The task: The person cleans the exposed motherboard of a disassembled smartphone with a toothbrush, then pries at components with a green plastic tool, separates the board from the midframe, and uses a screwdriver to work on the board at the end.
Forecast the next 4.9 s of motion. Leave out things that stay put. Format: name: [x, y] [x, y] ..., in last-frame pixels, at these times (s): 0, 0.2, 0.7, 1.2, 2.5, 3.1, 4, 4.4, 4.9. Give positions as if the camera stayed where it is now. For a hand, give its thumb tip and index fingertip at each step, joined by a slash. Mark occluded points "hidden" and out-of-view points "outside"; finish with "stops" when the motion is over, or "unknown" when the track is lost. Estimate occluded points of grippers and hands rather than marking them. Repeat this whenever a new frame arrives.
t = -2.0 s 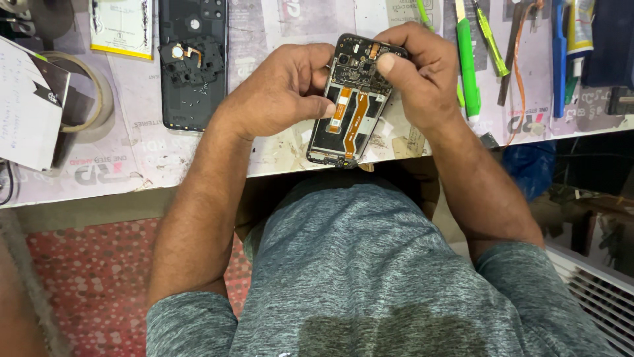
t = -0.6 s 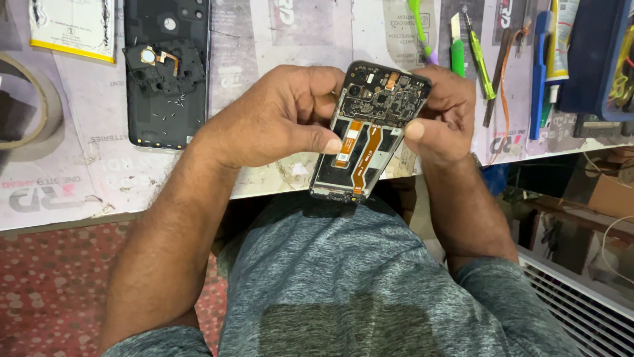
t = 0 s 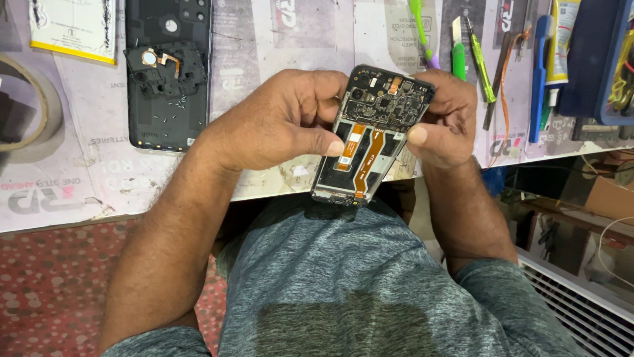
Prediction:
smartphone with exposed motherboard: [371, 135] [373, 134] [371, 133] [372, 131] [365, 99] [387, 124] [388, 161] [368, 158] [367, 156]
left hand: [343, 150]/[375, 107] [342, 145]/[375, 102] [340, 142]/[376, 106] [342, 137]/[371, 107] [335, 108]/[358, 68] [350, 123]/[383, 83] [367, 151]/[401, 83] [356, 144]/[386, 91] [357, 142]/[387, 93]
right hand: [418, 131]/[404, 88] [418, 131]/[405, 85] [418, 134]/[405, 86] [415, 128]/[403, 82] [302, 226]/[354, 176] [432, 130]/[502, 24] [419, 149]/[432, 92] [470, 119]/[488, 86] [529, 90]/[541, 76]

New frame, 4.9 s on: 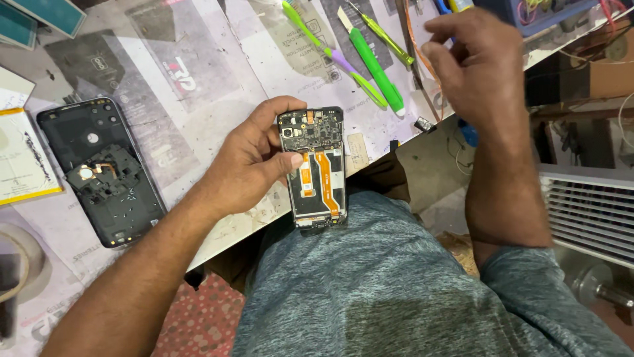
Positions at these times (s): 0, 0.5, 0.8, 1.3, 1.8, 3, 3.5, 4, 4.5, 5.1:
smartphone with exposed motherboard: [315, 167] [325, 171] [326, 162] [330, 156] [312, 139] [311, 136] [309, 136] [308, 142] [309, 143] [311, 147]
green-handled blade tool: [372, 63] [372, 63] [374, 83] [491, 88] [383, 168] [371, 177] [400, 174] [331, 96] stops
left hand: [300, 159]/[304, 106] [306, 162]/[313, 108] [309, 155]/[313, 98] [312, 148]/[313, 94] [297, 138]/[283, 86] [295, 134]/[279, 83] [292, 133]/[278, 78] [288, 133]/[278, 74] [294, 136]/[282, 85] [298, 143]/[287, 86]
right hand: [425, 48]/[428, 32] [371, 64]/[349, 43] [387, 66]/[385, 61] [471, 75]/[462, 60] [367, 163]/[363, 143] [339, 156]/[345, 138] [365, 144]/[374, 124] [348, 101]/[347, 79] [313, 146]/[312, 121] [319, 152]/[330, 126]

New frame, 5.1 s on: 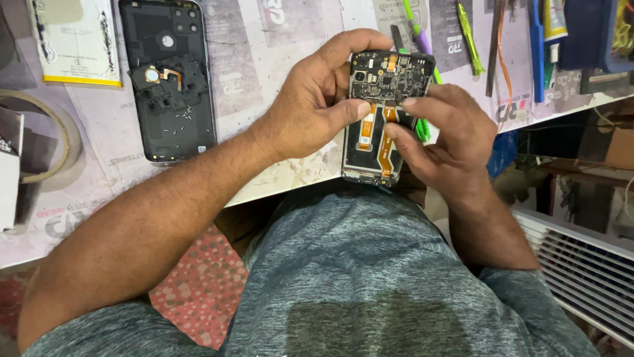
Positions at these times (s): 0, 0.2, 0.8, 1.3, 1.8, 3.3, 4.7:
left hand: [368, 109]/[382, 44] [369, 111]/[383, 42] [350, 98]/outside [353, 103]/[355, 5] [353, 104]/[355, 9] [352, 96]/[360, 7] [356, 98]/[364, 14]
right hand: [386, 125]/[414, 99] [413, 108]/[447, 59] [407, 81]/[432, 4] [413, 92]/[447, 12] [416, 95]/[457, 9] [411, 85]/[443, 6] [413, 91]/[445, 14]

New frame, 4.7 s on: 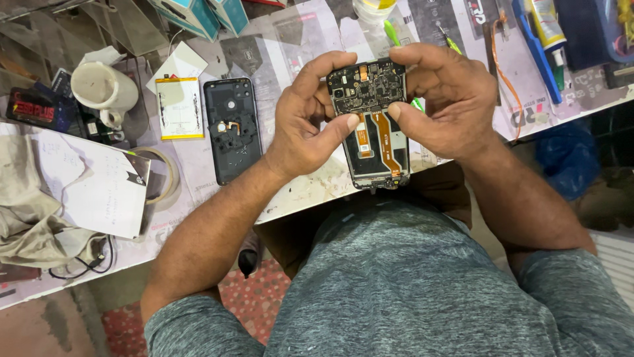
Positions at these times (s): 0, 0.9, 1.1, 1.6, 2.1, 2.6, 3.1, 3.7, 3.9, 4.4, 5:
right hand: [395, 106]/[397, 51] [394, 111]/[402, 56] [394, 110]/[409, 49] [395, 109]/[412, 49] [396, 109]/[413, 53] [397, 106]/[413, 51] [408, 96]/[432, 55] [412, 96]/[436, 52] [411, 96]/[434, 51] [422, 88]/[443, 55] [429, 95]/[431, 89]

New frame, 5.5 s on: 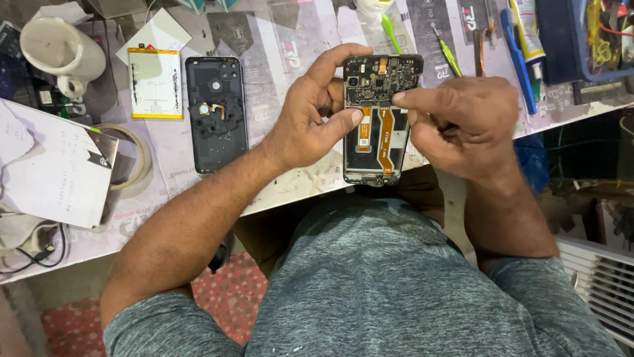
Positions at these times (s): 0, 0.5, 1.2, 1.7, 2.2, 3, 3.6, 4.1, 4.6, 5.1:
right hand: [417, 110]/[402, 97] [415, 113]/[394, 101] [390, 134]/[388, 88] [380, 154]/[389, 84] [390, 151]/[399, 87] [387, 144]/[389, 89] [414, 109]/[408, 75] [404, 111]/[393, 94] stops

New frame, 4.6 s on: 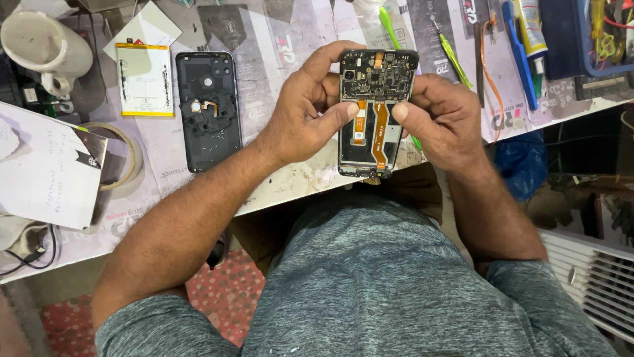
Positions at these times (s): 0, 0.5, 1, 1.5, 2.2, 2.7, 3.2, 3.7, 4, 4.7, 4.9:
smartphone with exposed motherboard: [374, 112] [373, 111] [373, 112] [371, 109] [366, 97] [364, 88] [368, 84] [399, 92] [392, 84] [373, 115] [352, 112]
left hand: [352, 107]/[356, 49] [352, 107]/[357, 52] [352, 107]/[356, 55] [350, 105]/[353, 51] [346, 94]/[341, 37] [349, 90]/[342, 39] [333, 60]/[335, 35] [312, 303]/[297, 280] [202, 234]/[207, 228] [254, 227]/[252, 222] [249, 231]/[256, 233]
right hand: [400, 110]/[389, 92] [400, 108]/[389, 91] [400, 109]/[389, 92] [397, 107]/[391, 80] [365, 117]/[412, 38] [334, 141]/[375, 50] [354, 130]/[376, 47] [455, 116]/[369, 55] [447, 96]/[366, 47] [385, 126]/[350, 62] [356, 118]/[353, 67]

